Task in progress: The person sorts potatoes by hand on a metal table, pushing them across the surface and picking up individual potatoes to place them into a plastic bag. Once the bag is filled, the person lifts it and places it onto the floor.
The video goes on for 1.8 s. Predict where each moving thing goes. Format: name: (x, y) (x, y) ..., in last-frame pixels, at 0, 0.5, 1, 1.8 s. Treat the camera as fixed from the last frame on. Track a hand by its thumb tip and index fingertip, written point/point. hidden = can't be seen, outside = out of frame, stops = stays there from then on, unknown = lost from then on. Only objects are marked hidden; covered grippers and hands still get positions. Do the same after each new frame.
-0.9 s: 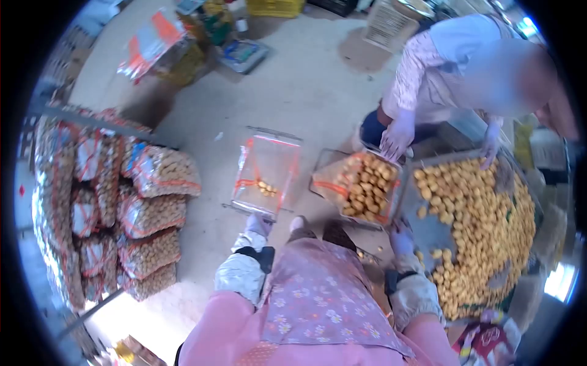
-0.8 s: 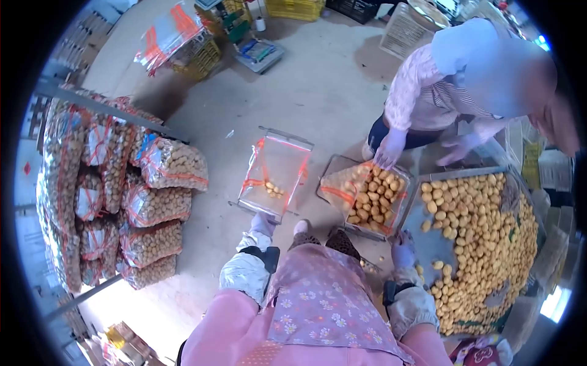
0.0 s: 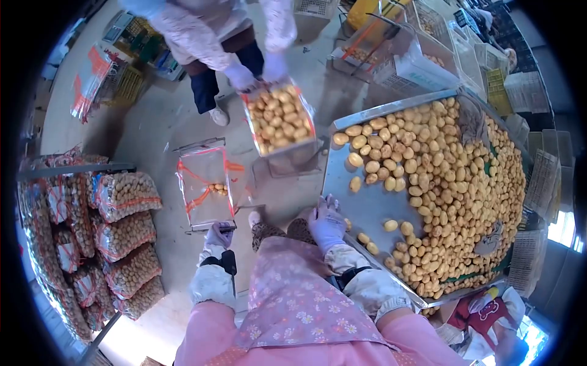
metal stand with nearly empty clear plastic bag: (207, 188) (256, 178) (290, 165) (307, 146)
left hand: (222, 223)/(222, 224) (276, 217)/(279, 215) (295, 202)/(299, 204) (301, 157)/(302, 162)
right hand: (315, 211)/(322, 199) (310, 212)/(318, 198) (311, 210)/(317, 199) (380, 242)/(380, 239)

